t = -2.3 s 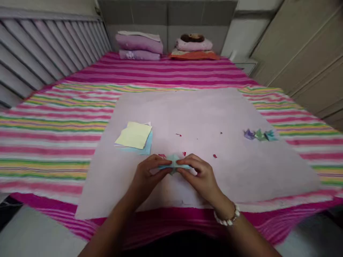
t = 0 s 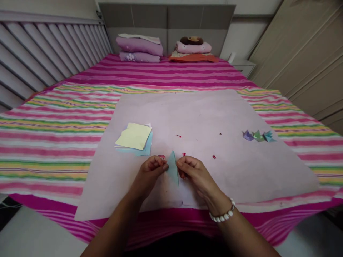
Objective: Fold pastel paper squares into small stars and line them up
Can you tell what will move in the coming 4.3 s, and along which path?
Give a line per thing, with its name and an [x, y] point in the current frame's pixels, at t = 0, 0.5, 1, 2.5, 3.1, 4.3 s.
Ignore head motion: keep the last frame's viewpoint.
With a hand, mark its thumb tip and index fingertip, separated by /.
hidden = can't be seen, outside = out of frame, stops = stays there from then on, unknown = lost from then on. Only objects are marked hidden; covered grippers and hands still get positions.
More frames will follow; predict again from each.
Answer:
light blue origami paper: [173, 168] [175, 170] [175, 165] [176, 166] stops
left hand: [169, 165]/[161, 166] [172, 165]/[168, 165] [174, 167]/[175, 161] [168, 163]/[174, 166] [174, 171]/[177, 168] [172, 162]/[170, 150]
right hand: [176, 161]/[178, 169] [174, 167]/[178, 167] [176, 164]/[174, 161] [182, 164]/[178, 150] [183, 162]/[178, 150] [179, 164]/[181, 155]

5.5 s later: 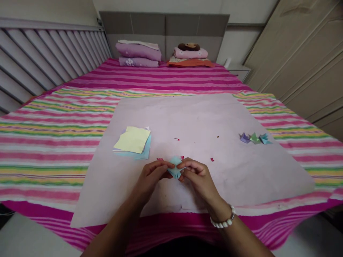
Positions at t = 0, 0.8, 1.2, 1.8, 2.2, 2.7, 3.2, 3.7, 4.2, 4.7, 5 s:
left hand: [169, 165]/[174, 167] [172, 168]/[169, 165] [173, 173]/[173, 164] [172, 170]/[170, 159] [169, 171]/[170, 160] [172, 170]/[171, 161] [172, 169]/[173, 165] [172, 165]/[173, 167] [173, 167]/[172, 168] [171, 168]/[171, 166] [171, 169]/[170, 166]
right hand: [180, 170]/[179, 168] [177, 168]/[182, 149] [178, 171]/[177, 166] [178, 169]/[176, 162] [176, 168]/[176, 161] [174, 171]/[173, 162] [174, 167]/[173, 168] [176, 166]/[176, 167] [176, 166]/[179, 168] stops

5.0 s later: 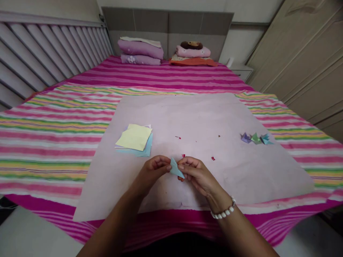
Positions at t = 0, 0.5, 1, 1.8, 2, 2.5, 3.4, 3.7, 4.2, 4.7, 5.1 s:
left hand: [172, 166]/[172, 164] [173, 166]/[172, 165] [173, 166]/[175, 159] [180, 172]/[180, 168] [176, 167]/[174, 165] [179, 172]/[176, 157] [179, 169]/[178, 175] [174, 167]/[171, 159] [174, 167]/[172, 165] [176, 168]/[174, 167] [175, 165]/[173, 166]
right hand: [178, 165]/[180, 167] [174, 169]/[176, 165] [175, 165]/[173, 162] [178, 162]/[178, 159] [178, 162]/[176, 162] [175, 165]/[177, 167] [177, 161]/[178, 164] [179, 165]/[180, 159] [176, 169]/[176, 164] [177, 166]/[177, 165] [177, 168]/[175, 168]

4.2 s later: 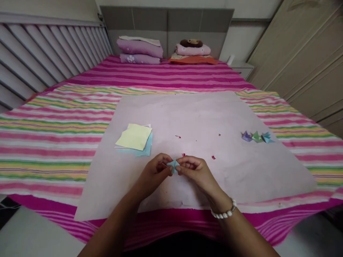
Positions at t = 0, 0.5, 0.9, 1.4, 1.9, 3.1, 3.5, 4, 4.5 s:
right hand: [176, 168]/[175, 164] [177, 166]/[177, 164] [177, 167]/[175, 167] [175, 165]/[177, 165] [174, 165]/[178, 165] [179, 163]/[182, 157] [177, 166]/[181, 164] [178, 166]/[172, 163] [177, 165]/[177, 170]

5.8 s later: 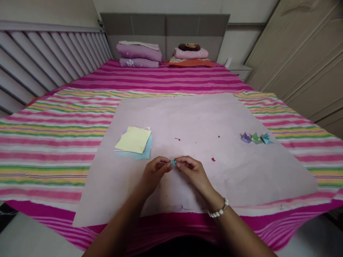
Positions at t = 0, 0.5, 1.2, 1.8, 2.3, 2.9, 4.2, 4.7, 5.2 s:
light blue origami paper: [174, 163] [172, 164] [167, 162] [166, 163] [168, 163] [168, 162] [238, 135] [237, 138] [237, 138]
left hand: [172, 163]/[170, 164] [171, 164]/[172, 163] [166, 163]/[167, 163] [161, 164]/[167, 162] [164, 164]/[166, 162] [163, 164]/[167, 161] [163, 162]/[163, 159] [143, 155]/[144, 152] [140, 154]/[136, 144]
right hand: [176, 164]/[175, 161] [174, 163]/[173, 164] [171, 162]/[169, 164] [173, 164]/[170, 165] [172, 164]/[171, 164] [172, 165]/[168, 163] [238, 139]/[235, 137] [239, 140]/[240, 137] [180, 156]/[178, 154]

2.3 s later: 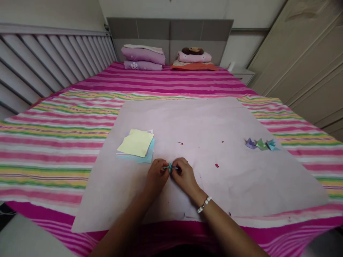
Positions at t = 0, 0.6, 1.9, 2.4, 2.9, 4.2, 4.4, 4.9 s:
light blue origami paper: [170, 168] [171, 167] [243, 141] [242, 144] stops
pale yellow paper square: [136, 143] [136, 143] [136, 143] [136, 143] [135, 142] [168, 167] [164, 166] [183, 177]
left hand: [166, 169]/[168, 166] [165, 169]/[170, 166] [165, 166]/[165, 164] [146, 158]/[146, 155] [142, 157]/[139, 147] [160, 162]/[165, 159] [160, 163]/[162, 159] [171, 184]/[178, 182]
right hand: [174, 169]/[173, 169] [175, 170]/[170, 168] [243, 145]/[240, 143] [243, 146]/[245, 143] [183, 161]/[180, 159] [178, 164]/[176, 162] [183, 164]/[185, 160] [184, 183]/[181, 156]

